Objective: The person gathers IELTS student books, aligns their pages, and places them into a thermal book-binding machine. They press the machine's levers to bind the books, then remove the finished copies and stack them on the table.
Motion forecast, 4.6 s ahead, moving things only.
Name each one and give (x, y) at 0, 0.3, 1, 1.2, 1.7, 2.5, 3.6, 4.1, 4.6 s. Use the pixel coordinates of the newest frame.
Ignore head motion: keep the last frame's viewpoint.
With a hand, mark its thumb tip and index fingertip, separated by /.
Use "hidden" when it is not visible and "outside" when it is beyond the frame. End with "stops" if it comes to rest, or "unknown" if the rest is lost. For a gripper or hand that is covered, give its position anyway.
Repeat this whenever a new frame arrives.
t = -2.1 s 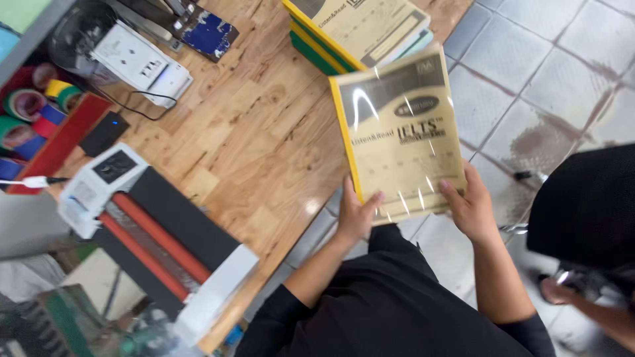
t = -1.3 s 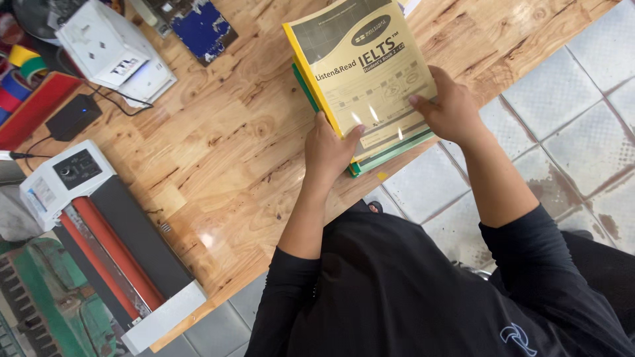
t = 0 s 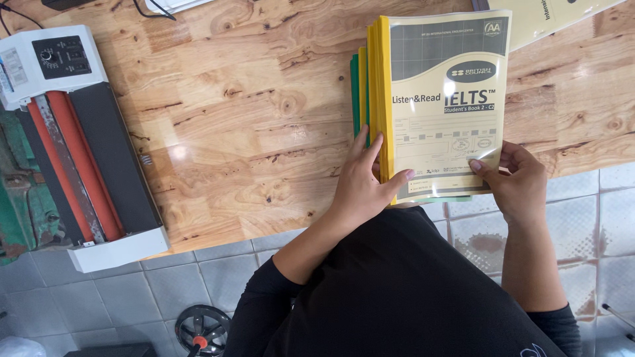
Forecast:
bunch of yellow-spined IELTS books: (443, 107) (451, 106) (455, 98) (453, 96) (453, 97) (454, 97) (548, 140) (567, 120) (566, 111)
left hand: (410, 174)/(376, 136) (420, 175)/(385, 131) (415, 160)/(387, 123) (417, 160)/(389, 123) (417, 156)/(391, 117) (438, 124)/(397, 111) (442, 145)/(441, 109) (452, 134)/(441, 106) (450, 128)/(441, 108)
right hand: (473, 163)/(487, 147) (483, 162)/(497, 146) (486, 153)/(499, 136) (485, 153)/(501, 137) (485, 152)/(499, 136) (484, 152)/(498, 131) (564, 124)/(596, 87) (533, 117)/(564, 101) (521, 121)/(530, 112)

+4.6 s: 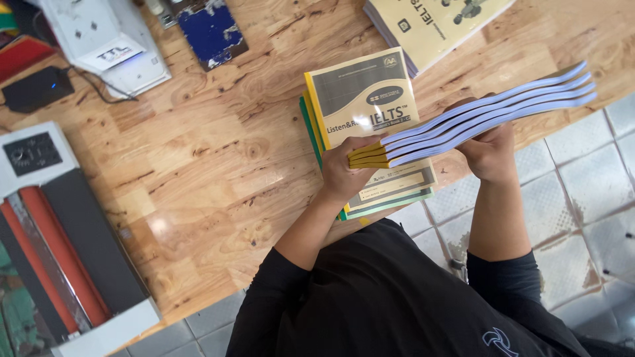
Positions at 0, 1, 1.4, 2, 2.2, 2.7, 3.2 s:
bunch of yellow-spined IELTS books: (471, 121) outside outside outside outside outside outside
left hand: (389, 154)/(376, 139) outside outside outside outside outside outside
right hand: (444, 135)/(448, 127) outside outside outside outside outside outside

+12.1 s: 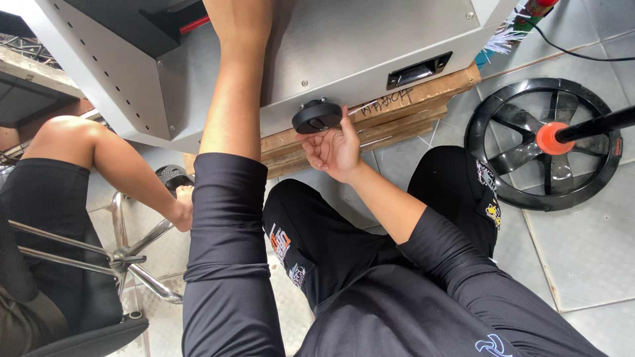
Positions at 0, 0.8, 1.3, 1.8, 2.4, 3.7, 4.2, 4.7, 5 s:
right hand: (353, 107)/(299, 140) (366, 113)/(337, 133) (469, 78)/(550, 30) (431, 78)/(498, 19) (429, 74)/(497, 17) (427, 70)/(488, 18) stops

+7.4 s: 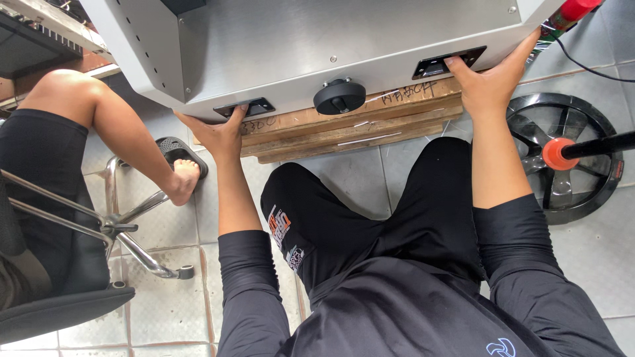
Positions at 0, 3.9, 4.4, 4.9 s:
left hand: (245, 103)/(182, 95) (229, 108)/(188, 96) (228, 108)/(186, 95) (219, 114)/(183, 94)

